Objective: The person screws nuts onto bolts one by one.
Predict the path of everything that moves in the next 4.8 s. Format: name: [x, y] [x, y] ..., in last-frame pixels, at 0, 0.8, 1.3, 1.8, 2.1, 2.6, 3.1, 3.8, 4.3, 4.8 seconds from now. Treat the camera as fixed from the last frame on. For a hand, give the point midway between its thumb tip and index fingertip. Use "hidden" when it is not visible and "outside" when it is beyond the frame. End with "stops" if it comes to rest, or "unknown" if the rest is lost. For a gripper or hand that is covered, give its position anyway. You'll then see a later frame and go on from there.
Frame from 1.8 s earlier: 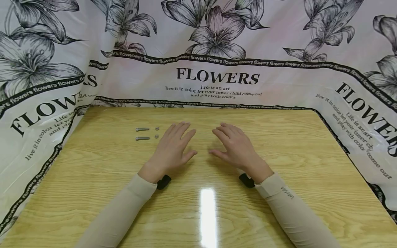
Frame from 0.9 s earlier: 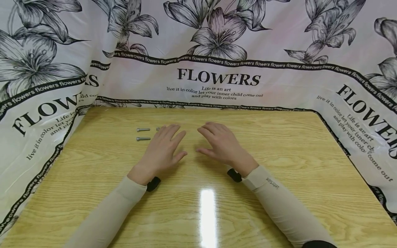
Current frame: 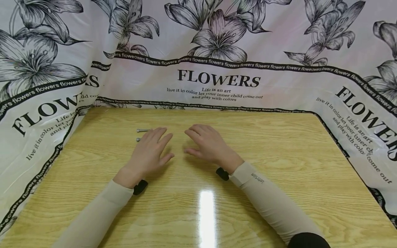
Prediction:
left hand: [176, 144] [165, 143] [158, 141] [153, 140] [150, 139] [146, 137] stops
right hand: [188, 141] [182, 139] [176, 139] [171, 138] [168, 137] [162, 137] [159, 137] stops

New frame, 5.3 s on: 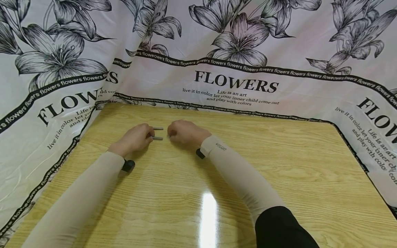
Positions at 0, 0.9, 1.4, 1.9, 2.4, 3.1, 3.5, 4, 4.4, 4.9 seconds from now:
silver bolt: [156, 138] [162, 137] [171, 138] [178, 139] [183, 140] [193, 141] [198, 141] [202, 140] stops
silver hex nut: [170, 137] [176, 133] [184, 134] [191, 135] [199, 137] [209, 139] [211, 139] [214, 139] stops
left hand: [157, 138] [163, 137] [172, 138] [179, 140] [184, 141] [193, 142] [198, 141] [202, 140] stops
right hand: [174, 137] [179, 133] [186, 134] [193, 135] [200, 137] [211, 140] [214, 140] stops

